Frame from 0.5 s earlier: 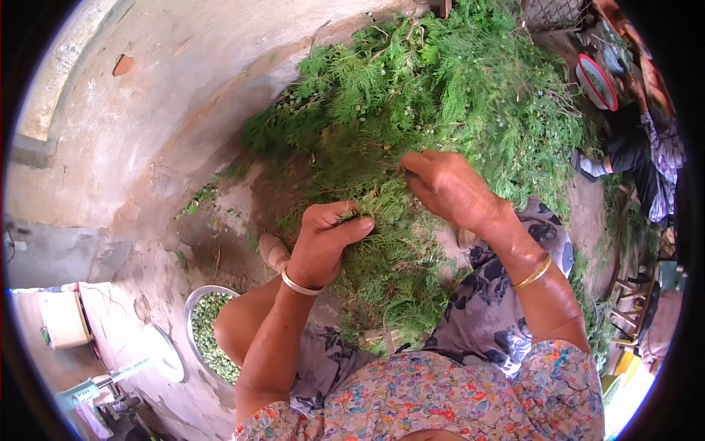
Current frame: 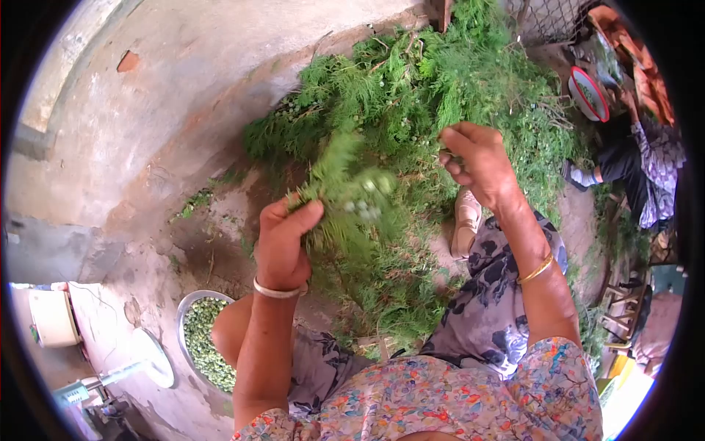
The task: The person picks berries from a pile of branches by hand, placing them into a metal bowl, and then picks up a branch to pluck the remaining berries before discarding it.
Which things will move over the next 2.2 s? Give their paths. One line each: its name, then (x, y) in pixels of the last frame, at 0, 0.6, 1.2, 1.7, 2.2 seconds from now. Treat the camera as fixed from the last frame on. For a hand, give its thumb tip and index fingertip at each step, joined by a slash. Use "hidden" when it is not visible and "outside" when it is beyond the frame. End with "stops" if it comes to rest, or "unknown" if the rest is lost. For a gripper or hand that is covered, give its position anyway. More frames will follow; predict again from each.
green cypress branch with berries: (347, 196) (281, 204) (212, 233) (287, 215) (321, 186)
handful of green berries: (455, 163) (295, 241) hidden hidden hidden
left hand: (321, 202)/(334, 194) (309, 206)/(316, 208) (236, 256)/(236, 243) (297, 238)/(297, 217) (320, 212)/(327, 184)
right hand: (446, 136)/(443, 137) (268, 205)/(262, 210) (126, 369)/(159, 359) (306, 240)/(308, 223) (375, 196)/(389, 163)

